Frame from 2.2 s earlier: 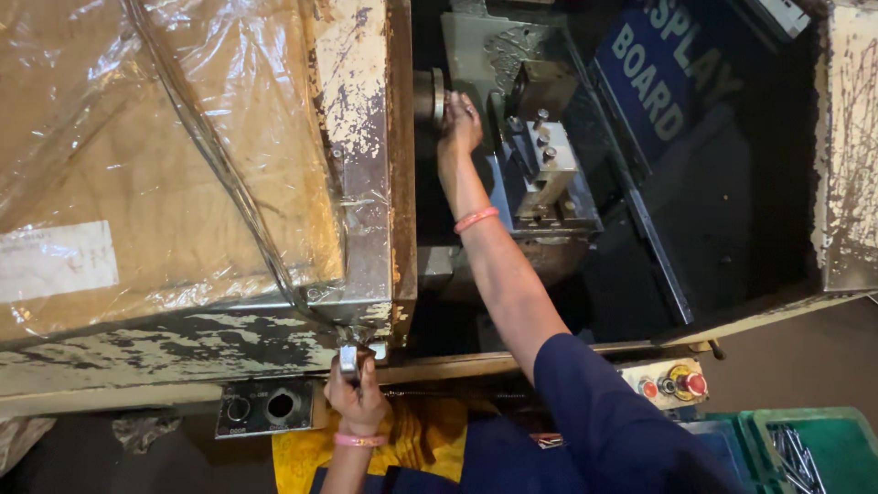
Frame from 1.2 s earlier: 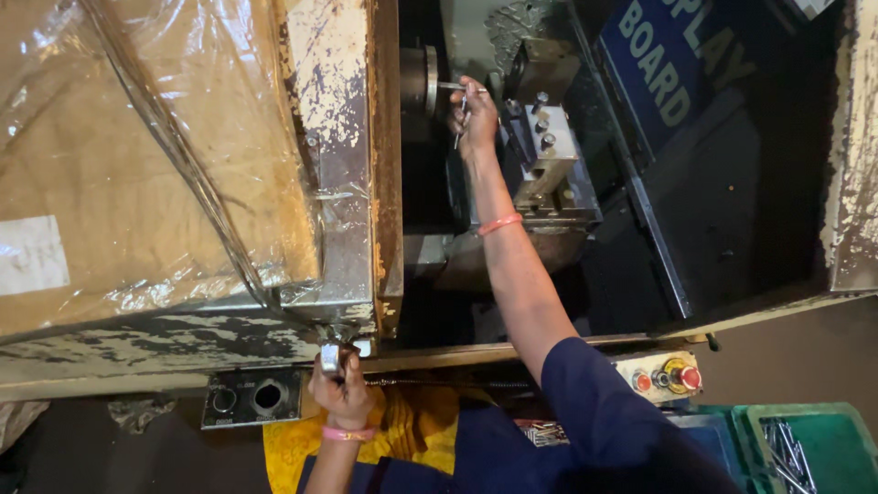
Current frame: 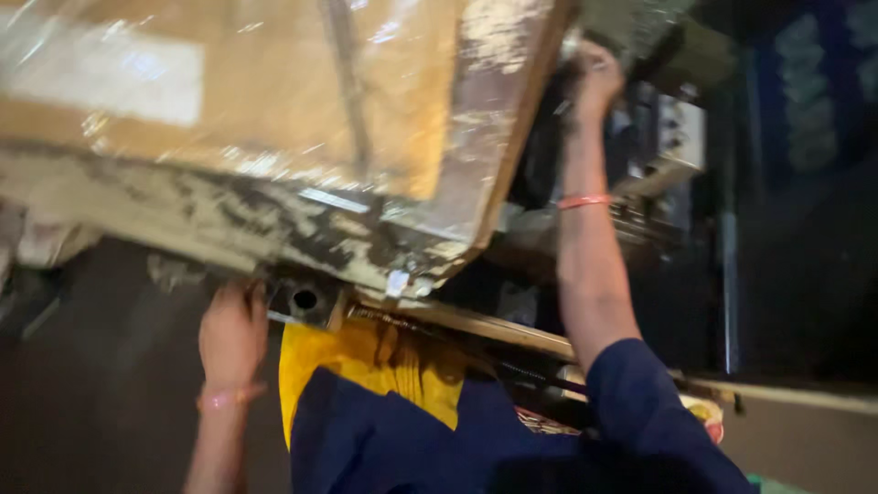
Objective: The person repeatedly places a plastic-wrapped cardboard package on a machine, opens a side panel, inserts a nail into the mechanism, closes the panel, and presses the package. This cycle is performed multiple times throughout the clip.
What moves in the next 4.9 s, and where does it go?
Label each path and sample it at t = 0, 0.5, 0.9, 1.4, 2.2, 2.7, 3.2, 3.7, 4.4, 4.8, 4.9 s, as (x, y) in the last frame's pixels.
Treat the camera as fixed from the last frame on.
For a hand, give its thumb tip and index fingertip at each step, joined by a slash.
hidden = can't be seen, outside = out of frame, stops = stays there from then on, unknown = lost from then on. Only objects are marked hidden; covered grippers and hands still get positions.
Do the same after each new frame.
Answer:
sliding machine door covered with plastic-wrapped cardboard: (254, 75) (254, 75) (254, 75) (254, 75) (254, 75) (293, 67) (400, 104) (569, 143) (661, 193) (687, 218) (687, 218)
thin steel pin: hidden (572, 115) (566, 105) (562, 123) (557, 156) (564, 203) (595, 265) (696, 361) (746, 417) hidden hidden
thin steel pin: hidden (590, 55) (579, 48) (580, 44) (584, 35) (584, 35) hidden hidden hidden hidden hidden
left hand: (261, 288)/(257, 285) (263, 294)/(259, 294) (259, 285)/(266, 301) (269, 292)/(261, 289) (373, 286)/(397, 257) (382, 282)/(384, 250) (440, 309)/(436, 269) (581, 359)/(576, 305) (672, 388)/(688, 352) (631, 383)/(672, 366) (625, 390)/(659, 388)
right hand: (585, 15)/(584, 17) (583, 26)/(582, 34) (576, 21)/(571, 41) (575, 9)/(575, 37) (585, 135)/(552, 109) (567, 197)/(551, 164) (593, 255)/(584, 230) (716, 344)/(698, 322) (755, 419)/(762, 392) (787, 483)/(793, 461) (719, 457)/(718, 434)

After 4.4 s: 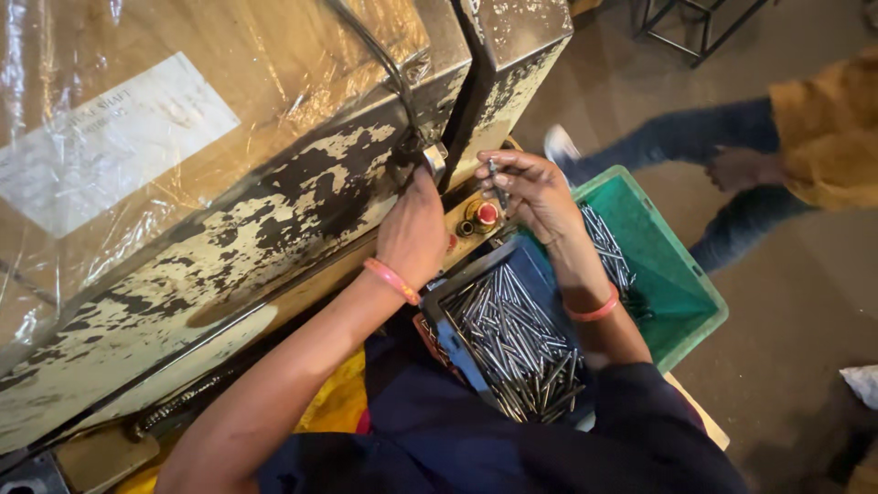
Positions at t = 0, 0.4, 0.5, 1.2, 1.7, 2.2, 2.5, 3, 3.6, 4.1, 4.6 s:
sliding machine door covered with plastic-wrapped cardboard: (233, 75) (250, 85) stops
left hand: (436, 215)/(421, 177) (340, 273)/(347, 231) (294, 305)/(309, 279) outside outside (17, 228)/outside (18, 232)/outside (16, 224)/outside (21, 226)/outside (22, 226)/outside (16, 224)/outside
right hand: (499, 181)/(488, 156) (566, 196)/(558, 178) (519, 223)/(507, 208) (483, 236)/(476, 231) (271, 49)/outside (263, 57)/outside (265, 56)/outside (267, 52)/outside (265, 52)/outside (264, 46)/outside (260, 44)/outside

